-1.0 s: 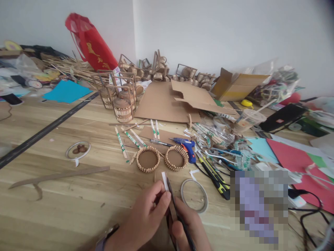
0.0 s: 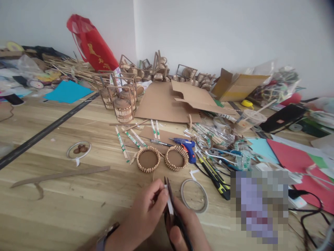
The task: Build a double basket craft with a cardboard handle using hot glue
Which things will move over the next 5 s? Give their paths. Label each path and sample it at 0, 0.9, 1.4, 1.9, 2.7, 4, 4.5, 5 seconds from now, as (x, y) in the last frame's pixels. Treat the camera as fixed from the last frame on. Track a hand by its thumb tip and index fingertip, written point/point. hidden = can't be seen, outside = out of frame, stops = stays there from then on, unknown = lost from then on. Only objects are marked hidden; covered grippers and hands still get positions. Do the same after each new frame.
black scissors: (175, 215) (162, 235) (164, 249) stops
taped cardboard strip: (170, 209) (135, 208) (144, 218) (146, 216) (146, 215) (182, 198) (162, 198) (159, 209)
left hand: (167, 187)/(162, 201) (122, 165)/(118, 185) (138, 173)/(132, 191) (137, 174)/(132, 188) (141, 178)/(135, 192) (162, 188)/(154, 193) (169, 206)/(164, 204) (167, 211)/(160, 222)
right hand: (173, 235)/(158, 214) (178, 218)/(169, 219) (178, 212)/(172, 217) (164, 205)/(163, 202) (333, 174)/(331, 181) (198, 200)/(206, 215) (171, 202)/(176, 215) (163, 209)/(169, 222)

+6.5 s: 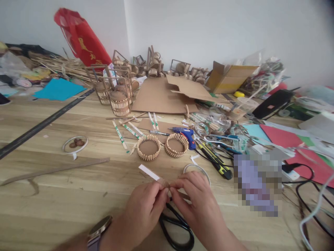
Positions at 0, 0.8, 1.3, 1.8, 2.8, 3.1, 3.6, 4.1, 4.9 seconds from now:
taped cardboard strip: (170, 187) (168, 185) (168, 185) (163, 173) (170, 205) (157, 209) (162, 192) (166, 189) (170, 192)
left hand: (163, 189)/(162, 203) (164, 187)/(163, 202) (164, 187)/(162, 200) (157, 167)/(153, 180) (171, 186)/(168, 194) (166, 184)/(163, 192) (163, 186)/(162, 193) (166, 186)/(168, 194) (167, 189)/(167, 200)
right hand: (173, 186)/(171, 190) (174, 183)/(172, 194) (173, 184)/(172, 192) (204, 157)/(203, 158) (166, 180)/(172, 187) (173, 178)/(173, 184) (169, 187)/(164, 186) (172, 184)/(169, 191) (176, 183)/(170, 190)

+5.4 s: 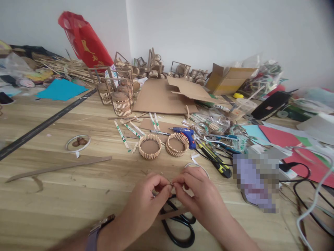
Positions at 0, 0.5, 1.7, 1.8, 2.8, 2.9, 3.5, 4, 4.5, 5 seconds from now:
taped cardboard strip: (172, 188) (172, 190) (173, 191) (170, 212) (171, 185) (163, 204) (156, 180) (167, 179) (165, 181) (169, 184)
left hand: (168, 186)/(169, 196) (166, 188)/(169, 197) (166, 189)/(169, 200) (167, 188)/(169, 199) (171, 184)/(172, 191) (170, 180)/(168, 185) (145, 153)/(150, 154) (164, 171)/(158, 176) (165, 184)/(162, 189) (161, 181)/(158, 191)
right hand: (177, 181)/(173, 188) (176, 183)/(174, 192) (179, 181)/(180, 193) (183, 175)/(184, 185) (172, 180)/(174, 187) (171, 178)/(173, 186) (161, 188)/(161, 200) (168, 185)/(167, 195) (170, 185)/(168, 198) (179, 185)/(176, 187)

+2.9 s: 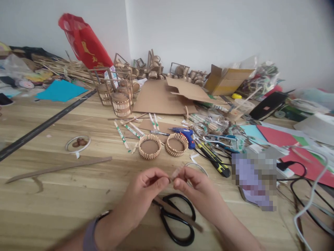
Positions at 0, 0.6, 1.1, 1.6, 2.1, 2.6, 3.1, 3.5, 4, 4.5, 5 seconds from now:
taped cardboard strip: (163, 203) (156, 180) (166, 178) (164, 180) (169, 183) (166, 183) (166, 184) (165, 184) (165, 184) (165, 185) (150, 170)
left hand: (170, 179)/(168, 184) (145, 153)/(150, 154) (164, 171)/(158, 175) (165, 183)/(162, 188) (161, 180)/(158, 190) (164, 185)/(163, 195) (164, 187)/(164, 198) (164, 185)/(163, 196) (161, 186)/(163, 197) (163, 186)/(164, 197) (150, 171)/(150, 179)
right hand: (171, 177)/(173, 185) (161, 188)/(161, 199) (168, 184)/(167, 194) (170, 184)/(168, 197) (179, 184)/(176, 185) (174, 184)/(170, 188) (174, 184)/(170, 189) (174, 184)/(170, 189) (174, 185)/(170, 190) (176, 184)/(171, 189) (210, 155)/(208, 155)

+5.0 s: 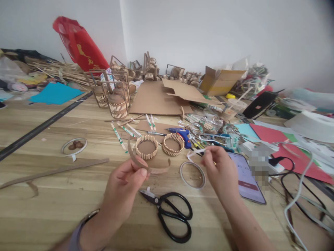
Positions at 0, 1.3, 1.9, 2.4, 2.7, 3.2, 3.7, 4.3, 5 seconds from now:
taped cardboard strip: (147, 169) (159, 181) (156, 178) (161, 182) (160, 183) (161, 183) (145, 170) (172, 218) (227, 211)
left hand: (146, 170)/(146, 178) (158, 183)/(161, 188) (154, 180)/(159, 188) (158, 183)/(164, 191) (160, 184)/(165, 192) (160, 185)/(164, 192) (151, 178)/(154, 185) (175, 210)/(171, 218) (149, 158)/(150, 158)
right hand: (205, 153)/(203, 154) (172, 184)/(169, 193) (173, 186)/(167, 189) (170, 183)/(168, 189) (172, 184)/(167, 189) (173, 185)/(169, 191) (226, 150)/(222, 144) (174, 214)/(167, 227) (203, 168)/(204, 174)

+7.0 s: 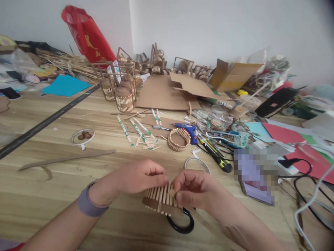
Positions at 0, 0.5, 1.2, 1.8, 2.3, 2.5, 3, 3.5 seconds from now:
taped cardboard strip: (204, 222) (213, 215) (216, 216) (214, 220) (198, 207) (215, 206) (216, 203) (181, 204)
round stick basket with cardboard base: (163, 197) (168, 205) (173, 206) (171, 206) (174, 205) (175, 205) (177, 203) (183, 207)
left hand: (175, 183)/(156, 189) (175, 182)/(159, 194) (178, 183)/(165, 198) (179, 192)/(169, 201) (178, 193)/(167, 202) (179, 193)/(168, 203) (180, 198)/(170, 206) (188, 212)/(180, 208)
right hand: (172, 198)/(175, 195) (177, 199)/(188, 201) (177, 201)/(191, 203) (176, 203)/(189, 205) (187, 202)/(190, 200) (188, 200)/(187, 197) (189, 197)/(186, 207) (186, 201)/(188, 214)

